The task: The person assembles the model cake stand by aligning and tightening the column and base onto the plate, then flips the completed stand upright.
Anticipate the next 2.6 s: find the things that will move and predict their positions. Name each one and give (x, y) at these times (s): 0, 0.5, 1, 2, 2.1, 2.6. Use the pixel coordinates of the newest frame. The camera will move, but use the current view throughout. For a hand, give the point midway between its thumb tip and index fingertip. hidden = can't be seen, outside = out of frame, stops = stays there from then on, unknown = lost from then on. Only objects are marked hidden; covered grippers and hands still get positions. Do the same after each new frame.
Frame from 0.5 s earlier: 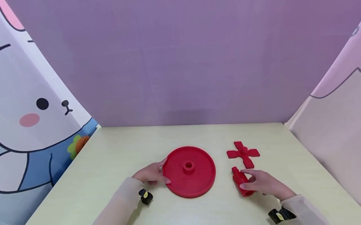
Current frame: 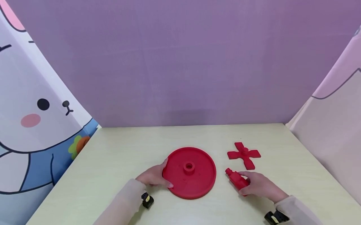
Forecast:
red cylindrical column: (238, 180) (235, 178) (233, 174) (210, 158) (207, 158) (199, 159)
right hand: (237, 184) (236, 181) (235, 174) (211, 159) (209, 158) (202, 158)

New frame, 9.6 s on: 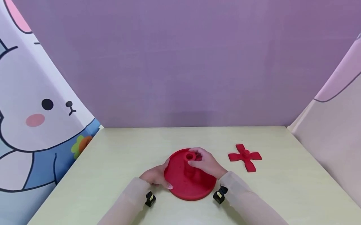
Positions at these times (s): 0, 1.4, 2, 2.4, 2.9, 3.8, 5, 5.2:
right hand: (187, 157) (187, 157) (189, 158) (188, 155) (187, 157) (186, 158) (229, 142) (241, 144)

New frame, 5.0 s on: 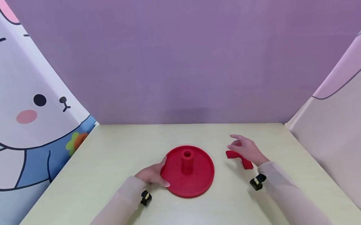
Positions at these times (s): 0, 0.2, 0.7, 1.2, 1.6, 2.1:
right hand: (227, 141) (239, 143) (250, 151) (250, 154) (250, 156) (251, 161)

